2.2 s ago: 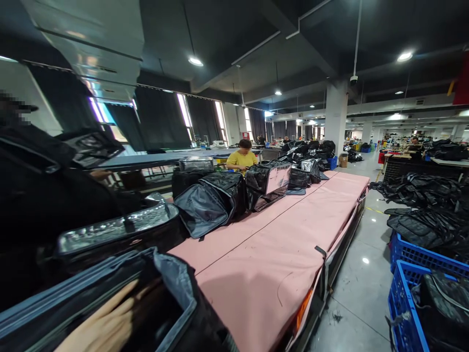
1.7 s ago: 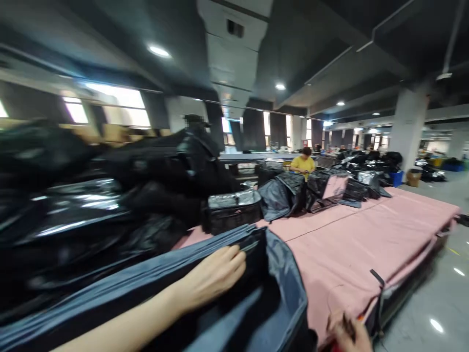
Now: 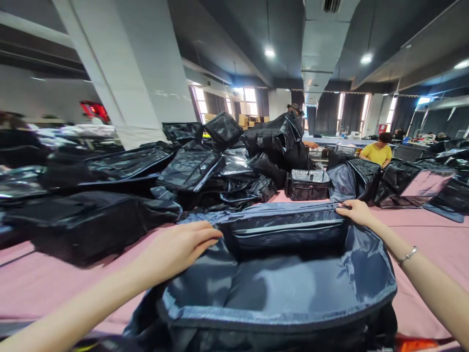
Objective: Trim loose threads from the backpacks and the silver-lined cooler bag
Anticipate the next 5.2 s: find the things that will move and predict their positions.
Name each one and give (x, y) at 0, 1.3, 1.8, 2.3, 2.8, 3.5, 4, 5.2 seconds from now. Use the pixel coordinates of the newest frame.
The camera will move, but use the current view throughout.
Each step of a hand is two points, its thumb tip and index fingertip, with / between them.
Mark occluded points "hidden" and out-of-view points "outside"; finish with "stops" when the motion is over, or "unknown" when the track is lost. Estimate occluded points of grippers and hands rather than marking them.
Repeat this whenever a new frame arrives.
black backpack with gray lining: (275, 274) (300, 284) (301, 288) (301, 290) (302, 287) (311, 277) (314, 272) (316, 279)
black thread snips with red ribbon: (344, 206) (360, 211) (291, 221) (286, 222) (295, 223) (331, 215) (333, 206) (331, 223)
left hand: (214, 239)/(220, 238) (270, 223)/(270, 224) (271, 226)/(269, 230) (271, 227)/(269, 232) (273, 227)/(269, 232) (306, 220)/(300, 228) (317, 226)/(313, 228) (314, 227)/(306, 234)
right hand: (337, 210)/(340, 214) (359, 215)/(354, 209) (297, 219)/(291, 218) (290, 220)/(285, 217) (298, 221)/(292, 221) (324, 221)/(329, 227) (328, 212)/(328, 207) (332, 226)/(333, 221)

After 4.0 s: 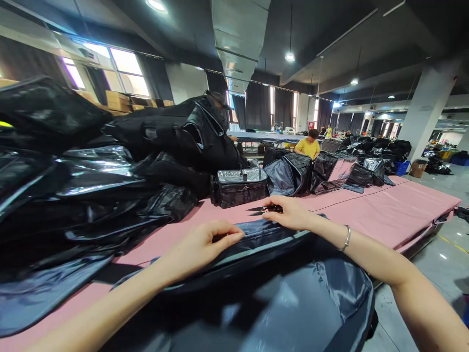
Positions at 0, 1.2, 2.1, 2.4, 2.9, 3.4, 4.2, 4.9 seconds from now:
black backpack with gray lining: (249, 293) (253, 301) (250, 296) (250, 292) (248, 295) (244, 296) (241, 299) (249, 294)
black thread snips with red ribbon: (267, 209) (265, 229) (275, 226) (277, 228) (274, 227) (273, 228) (271, 227) (289, 208)
left hand: (246, 239)/(244, 242) (244, 240)/(236, 251) (246, 238)/(239, 248) (245, 236)/(238, 245) (244, 236)/(238, 245) (244, 237)/(238, 246) (248, 247)/(240, 254) (252, 237)/(254, 233)
right hand: (261, 218)/(261, 211) (267, 232)/(267, 226) (275, 228)/(276, 223) (281, 223)/(280, 226) (278, 228)/(279, 225) (275, 234)/(276, 226) (258, 234)/(276, 236) (287, 213)/(287, 210)

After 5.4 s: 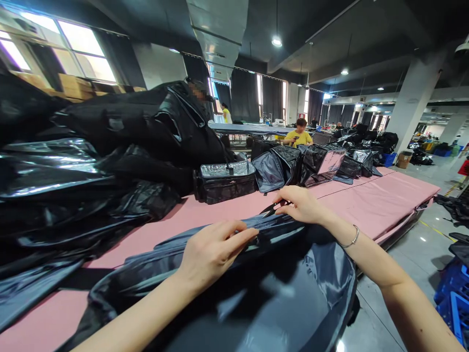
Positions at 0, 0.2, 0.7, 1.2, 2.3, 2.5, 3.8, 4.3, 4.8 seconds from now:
black backpack with gray lining: (234, 291) (234, 292) (233, 290) (231, 292) (234, 293) (235, 292) outside (212, 337) (183, 259)
black thread snips with red ribbon: (275, 207) (272, 211) (262, 226) (262, 220) (258, 226) (255, 229) outside outside (308, 280)
left hand: (250, 236)/(256, 233) (250, 234)/(253, 233) (244, 232)/(247, 238) (228, 247)/(228, 246) (235, 241)/(237, 240) (237, 238)/(239, 241) (212, 260)/(200, 246) (180, 230)/(177, 223) unknown
right hand: (275, 210)/(276, 207) (271, 216)/(274, 212) (259, 229)/(266, 223) (261, 222)/(265, 219) (259, 229)/(263, 222) (255, 232)/(260, 224) outside outside (310, 289)/(301, 295)

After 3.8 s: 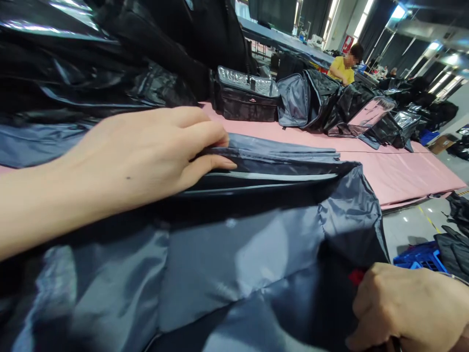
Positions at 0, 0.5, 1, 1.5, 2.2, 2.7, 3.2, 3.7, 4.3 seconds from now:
black backpack with gray lining: (213, 259) (227, 240) (196, 155) (236, 184) (233, 190) (233, 191) (232, 189) (234, 190) (236, 187)
black thread snips with red ribbon: (388, 342) (385, 324) (314, 219) (301, 223) (283, 229) (272, 238) (271, 238) (277, 236) (275, 237)
left hand: (236, 162)/(216, 145) (190, 108)/(187, 107) unknown
right hand: outside (380, 323)/(355, 338) (315, 226)/(305, 228) unknown

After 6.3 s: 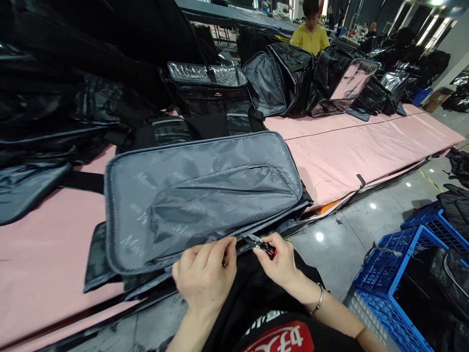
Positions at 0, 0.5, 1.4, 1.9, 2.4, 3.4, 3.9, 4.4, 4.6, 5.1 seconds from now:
black backpack with gray lining: (202, 202) (205, 202) (208, 202) (206, 203) (205, 201) (203, 209) (202, 210) (199, 212) stops
black thread snips with red ribbon: (262, 245) (262, 245) (218, 270) (208, 272) (266, 231) (276, 225) (270, 238) (250, 253) (251, 252) (258, 252)
left hand: (229, 241)/(229, 242) (231, 266)/(233, 274) (186, 277)/(191, 276) (183, 279)/(192, 277) (215, 246)/(219, 228) (224, 258)/(224, 255) (221, 249)/(225, 253) stops
right hand: (258, 248)/(261, 247) (259, 249)/(260, 248) (215, 275)/(221, 269) (207, 278)/(212, 275) (264, 236)/(261, 235) (260, 228)/(261, 236) (260, 240)/(264, 243) (245, 258)/(251, 258) (248, 256)/(253, 254) (251, 256)/(258, 254)

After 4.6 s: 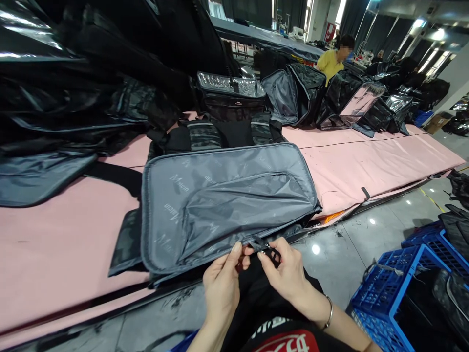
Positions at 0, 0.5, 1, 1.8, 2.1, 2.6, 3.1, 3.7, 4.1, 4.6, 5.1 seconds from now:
black backpack with gray lining: (228, 206) (227, 206) (227, 207) (227, 206) (229, 207) (229, 206) (229, 205) (233, 200) stops
black thread snips with red ribbon: (267, 250) (272, 251) (275, 245) (274, 246) (269, 248) (260, 249) (276, 233) (275, 214) (267, 234) (262, 236) (273, 229)
left hand: (245, 245)/(245, 251) (245, 245)/(244, 250) (245, 246)/(245, 250) (245, 245)/(245, 250) (244, 246)/(245, 251) (242, 247)/(245, 253) (236, 246)/(246, 245) (232, 233)/(235, 233) (231, 223)/(232, 233) stops
right hand: (265, 253)/(268, 253) (267, 254)/(272, 253) (269, 250)/(273, 249) (271, 250)/(271, 250) (267, 253)/(268, 251) (260, 254)/(261, 254) (276, 235)/(272, 227) (271, 216)/(275, 225) (268, 240)/(267, 236) (263, 243)/(262, 239) (267, 236)/(269, 236)

